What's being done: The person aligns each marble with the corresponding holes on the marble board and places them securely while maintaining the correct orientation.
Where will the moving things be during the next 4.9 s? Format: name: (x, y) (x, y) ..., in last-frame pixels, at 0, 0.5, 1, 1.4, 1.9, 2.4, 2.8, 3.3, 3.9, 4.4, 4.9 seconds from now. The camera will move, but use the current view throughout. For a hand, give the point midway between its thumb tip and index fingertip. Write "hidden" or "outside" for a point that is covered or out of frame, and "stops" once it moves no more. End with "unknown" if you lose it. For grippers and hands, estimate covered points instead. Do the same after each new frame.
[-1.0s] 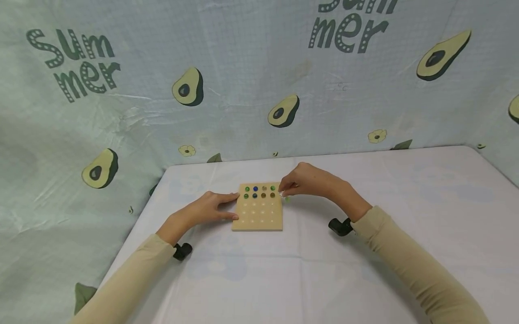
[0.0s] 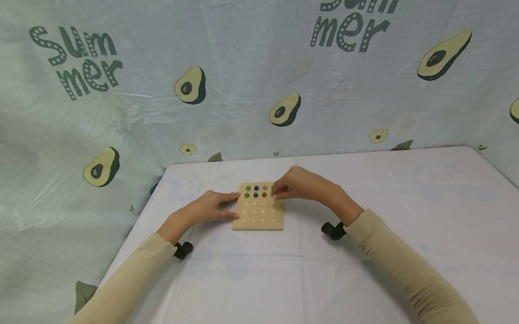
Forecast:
clear amber-tinted glass marble: (273, 197) (263, 199) (256, 201) (252, 202) (247, 201) stops
right hand: (271, 200) (260, 201) (253, 204) (249, 203) (244, 202) (242, 202) (240, 202) (239, 201) (240, 202) (268, 195) (285, 198)

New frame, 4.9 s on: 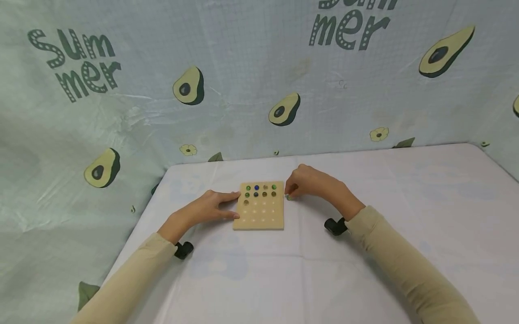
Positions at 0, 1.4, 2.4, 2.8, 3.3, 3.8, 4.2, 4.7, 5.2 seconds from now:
clear green-tinted glass marble: (289, 197) (288, 198) (286, 194) (282, 195) (276, 197) (269, 198) (265, 200) (258, 201) hidden
right hand: (285, 198) (284, 200) (283, 196) (279, 197) (273, 199) (266, 200) (262, 201) (254, 202) unknown

